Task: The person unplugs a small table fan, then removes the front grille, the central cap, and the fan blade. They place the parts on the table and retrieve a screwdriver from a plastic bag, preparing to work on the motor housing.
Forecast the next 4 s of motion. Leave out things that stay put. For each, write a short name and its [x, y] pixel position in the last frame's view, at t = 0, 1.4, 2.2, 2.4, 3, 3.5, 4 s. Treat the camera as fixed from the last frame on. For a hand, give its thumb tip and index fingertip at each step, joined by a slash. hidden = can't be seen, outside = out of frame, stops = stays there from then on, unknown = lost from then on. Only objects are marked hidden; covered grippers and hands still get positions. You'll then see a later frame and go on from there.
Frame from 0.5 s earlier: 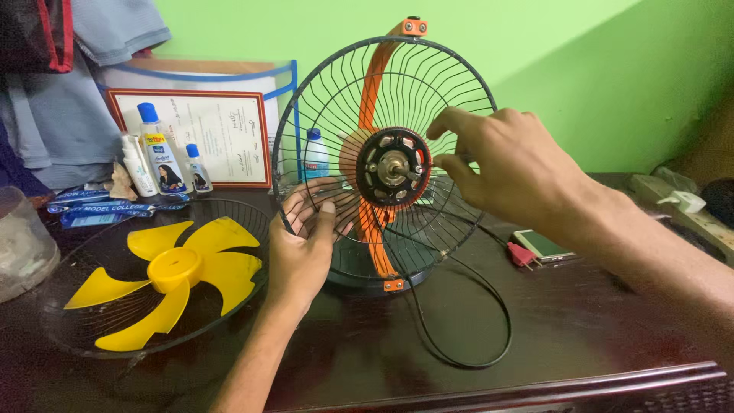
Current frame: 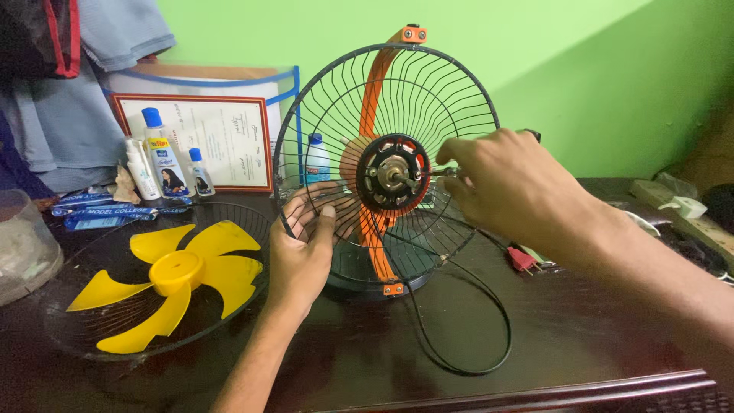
small screwdriver: [453, 173] [463, 185] [460, 183] [465, 186] [449, 289] [505, 317] [420, 362]
left hand: [331, 206]/[331, 187] [257, 183]/[349, 188] [350, 140]/[392, 143] [348, 142]/[391, 144] [348, 147]/[400, 149] stops
right hand: [446, 180]/[442, 166] [451, 189]/[449, 175] [445, 188]/[429, 163] [453, 188]/[431, 163] [429, 282]/[426, 267] [474, 325]/[479, 315] [393, 351]/[392, 342]

